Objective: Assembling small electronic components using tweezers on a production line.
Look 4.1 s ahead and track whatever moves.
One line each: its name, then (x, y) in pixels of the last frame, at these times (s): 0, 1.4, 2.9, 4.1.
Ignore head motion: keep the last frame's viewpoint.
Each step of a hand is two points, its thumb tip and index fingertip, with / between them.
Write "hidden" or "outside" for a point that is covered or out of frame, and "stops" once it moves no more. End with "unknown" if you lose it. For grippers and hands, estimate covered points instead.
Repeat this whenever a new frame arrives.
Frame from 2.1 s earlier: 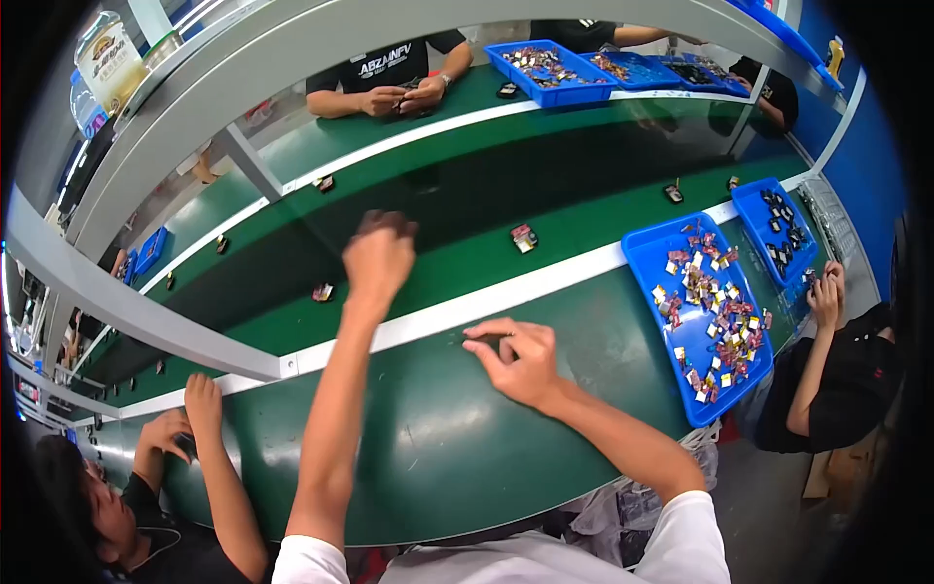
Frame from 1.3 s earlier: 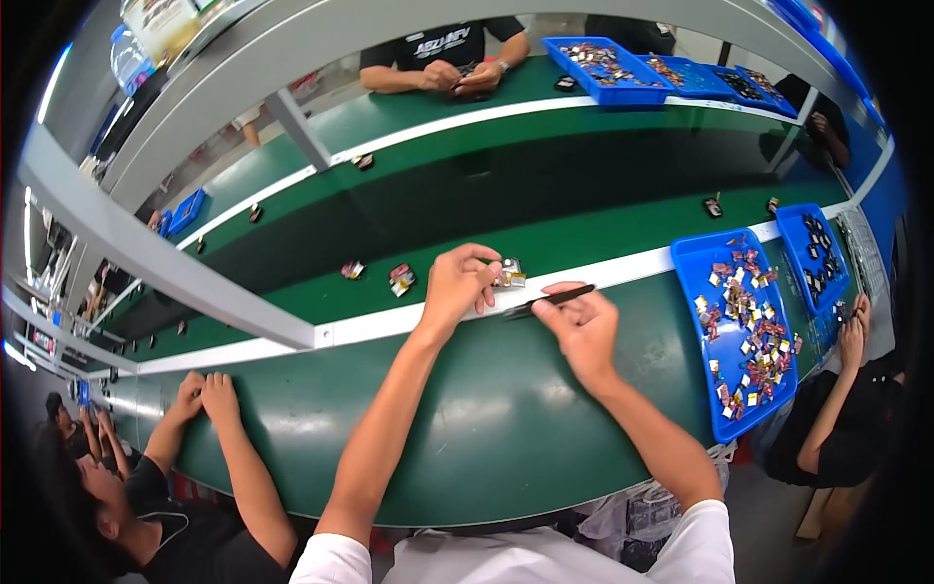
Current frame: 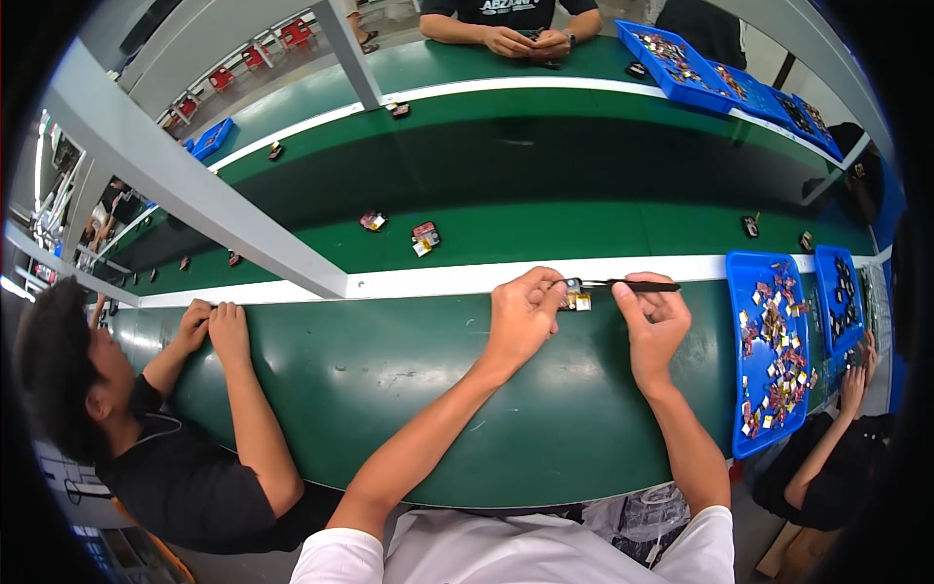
black tweezers: (630, 285) (631, 282) (613, 296) (610, 309)
small black electronic module: (425, 238) (454, 256) (572, 296) (568, 305)
small black electronic module: (574, 295) (576, 318) stops
left hand: (563, 288)/(565, 286) (442, 240)/(441, 240) (556, 300)/(555, 289) (550, 293)/(562, 290)
right hand: (619, 286)/(631, 275) (616, 288)/(624, 278) (593, 304)/(599, 295) (589, 312)/(598, 304)

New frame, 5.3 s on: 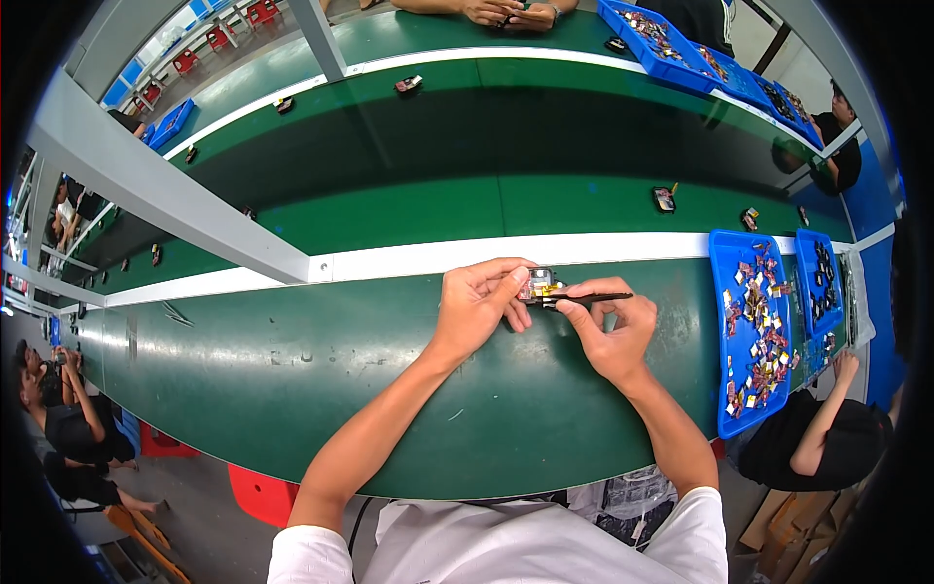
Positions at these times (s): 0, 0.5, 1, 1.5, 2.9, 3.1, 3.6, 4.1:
black tweezers: (588, 298) (580, 309) (564, 332) (631, 245) (586, 289) (587, 287) stops
small black electronic module: (539, 285) (541, 287) (546, 292) (434, 188) (364, 185) stops
small black electronic module: (560, 301) (560, 301) (560, 301) (560, 301) (533, 282) stops
left hand: (524, 272)/(536, 269) (527, 274)/(537, 271) (533, 281)/(533, 273) (427, 179)/(422, 178) (524, 278)/(525, 271) (525, 276)/(526, 270) (528, 279)/(530, 269) (530, 279)/(535, 269)
right hand: (564, 300)/(575, 304) (559, 310)/(567, 305) (552, 319)/(551, 320) (616, 247)/(626, 239) (569, 293)/(579, 285) stops

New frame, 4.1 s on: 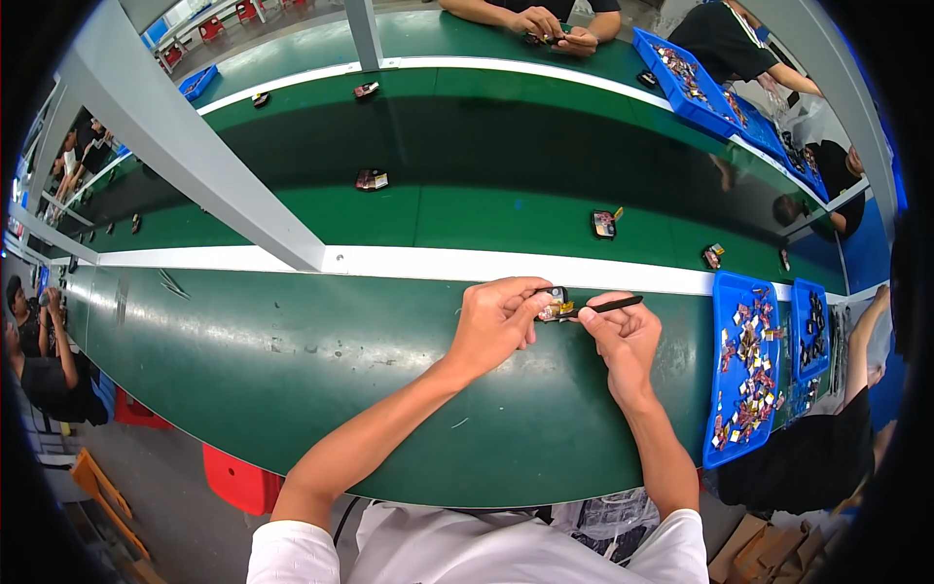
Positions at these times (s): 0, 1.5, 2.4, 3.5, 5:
black tweezers: (601, 307) (596, 328) (590, 327) (566, 347) (605, 301)
small black electronic module: (555, 304) (550, 306) (546, 309) (547, 309) (408, 177)
small black electronic module: (604, 223) (604, 223) (604, 223) (604, 223) (521, 246)
left hand: (544, 298)/(549, 289) (538, 292)/(547, 288) (536, 292)/(543, 292) (536, 304)/(533, 293) (494, 221)/(483, 221)
right hand: (585, 313)/(591, 304) (573, 325)/(583, 319) (570, 326)/(579, 321) (556, 340)/(557, 339) (589, 303)/(598, 300)

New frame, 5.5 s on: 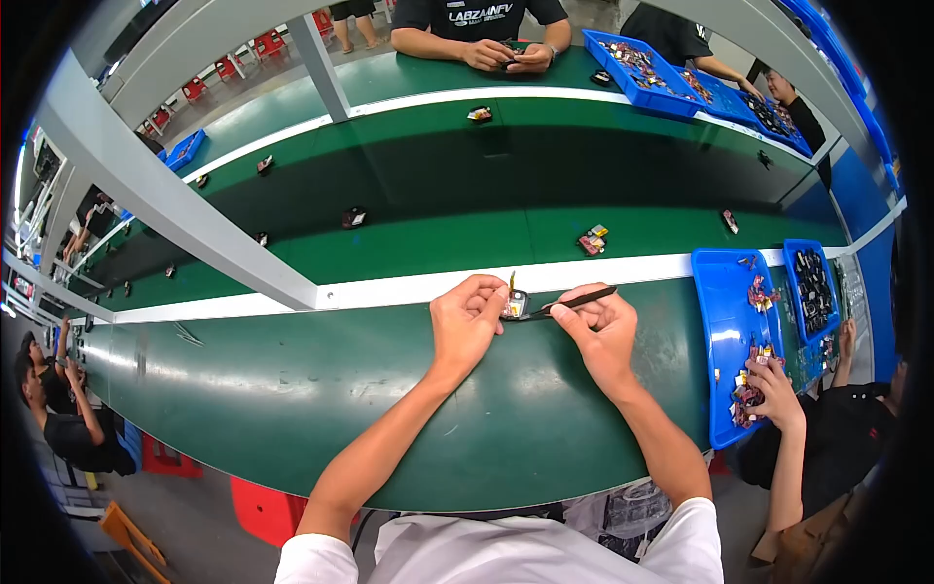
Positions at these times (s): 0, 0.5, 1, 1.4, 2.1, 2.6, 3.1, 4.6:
black tweezers: (575, 301) (582, 303) (592, 300) (605, 300) (615, 311) (625, 308) (633, 304) (650, 287)
small black electronic module: (514, 304) (543, 300) (572, 298) (593, 296) (621, 289) (642, 285) (654, 282) (503, 215)
left hand: (506, 290)/(506, 288) (527, 297)/(525, 290) (540, 297)/(537, 288) (547, 294)/(547, 288) (556, 290)/(559, 287) (569, 291)/(568, 284) (576, 292)/(575, 283) (472, 211)/(460, 210)
right hand: (556, 307)/(565, 299) (566, 309)/(572, 301) (580, 305)/(583, 300) (588, 305)/(596, 295) (594, 312)/(600, 307) (605, 309)/(611, 304) (614, 310)/(622, 302) (637, 289)/(642, 295)

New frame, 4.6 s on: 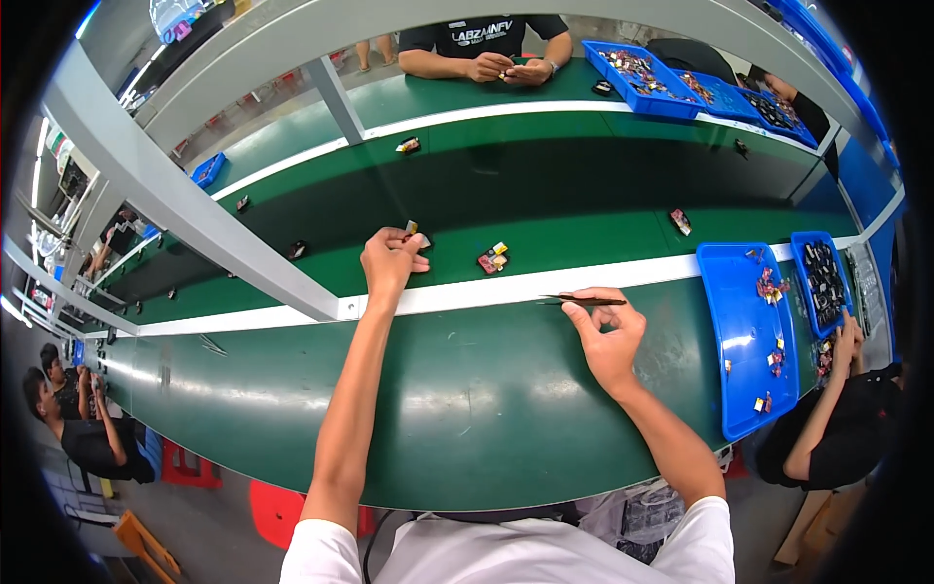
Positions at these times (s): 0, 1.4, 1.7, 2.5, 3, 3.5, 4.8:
black tweezers: (587, 301) (597, 314) (598, 310) (609, 301) (609, 301) (615, 305) (616, 312)
small black electronic module: (492, 260) (556, 299) (562, 299) (574, 298) (574, 299) (583, 298) (591, 293)
left hand: (416, 234)/(409, 233) (542, 297)/(541, 292) (547, 299)/(547, 291) (556, 301)/(554, 292) (552, 300)/(556, 294) (559, 299)/(567, 295) (559, 295)/(569, 291)
right hand: (571, 304)/(577, 310) (580, 317)/(588, 309) (583, 315)/(591, 307) (591, 307)/(593, 304) (592, 310)/(596, 301) (595, 311)/(603, 303) (598, 317)/(604, 312)

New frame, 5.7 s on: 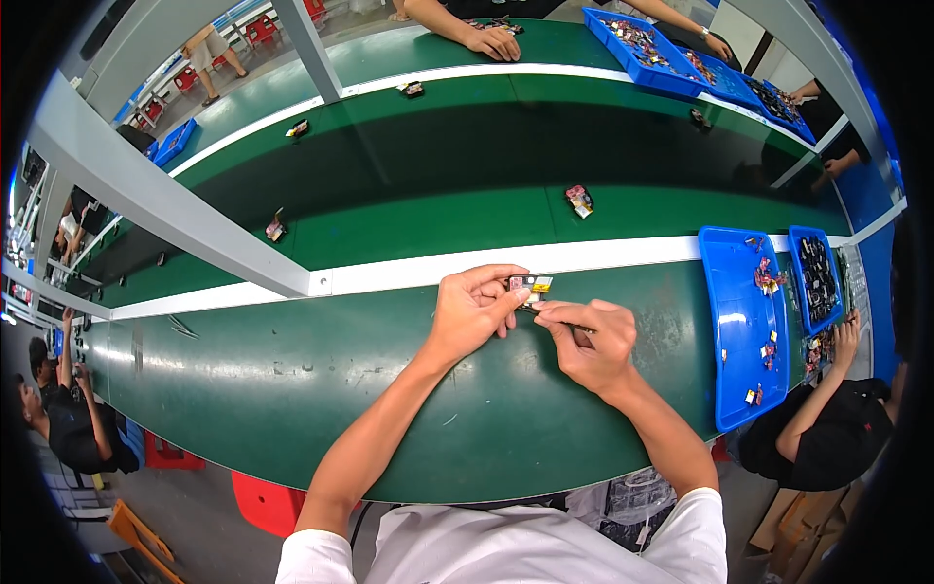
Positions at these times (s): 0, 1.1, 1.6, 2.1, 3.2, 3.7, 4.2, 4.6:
black tweezers: (562, 317) (567, 285) (566, 286) (569, 287) (574, 289) (577, 284) (579, 283) (583, 290)
small black electronic module: (528, 291) (405, 186) stops
small black electronic module: (579, 201) (549, 202) (544, 204) (534, 210) (528, 284) (532, 287) (531, 289) (529, 295)
left hand: (524, 292)/(528, 275) (548, 189)/(541, 181) (540, 186)/(531, 189) (522, 200)/(515, 202) (514, 281)/(513, 277) (518, 282)/(517, 278) (517, 283)/(520, 280) (518, 281)/(526, 279)
right hand: (547, 315)/(550, 318) (556, 289)/(563, 282) (555, 292)/(561, 281) (555, 292)/(562, 283) stops

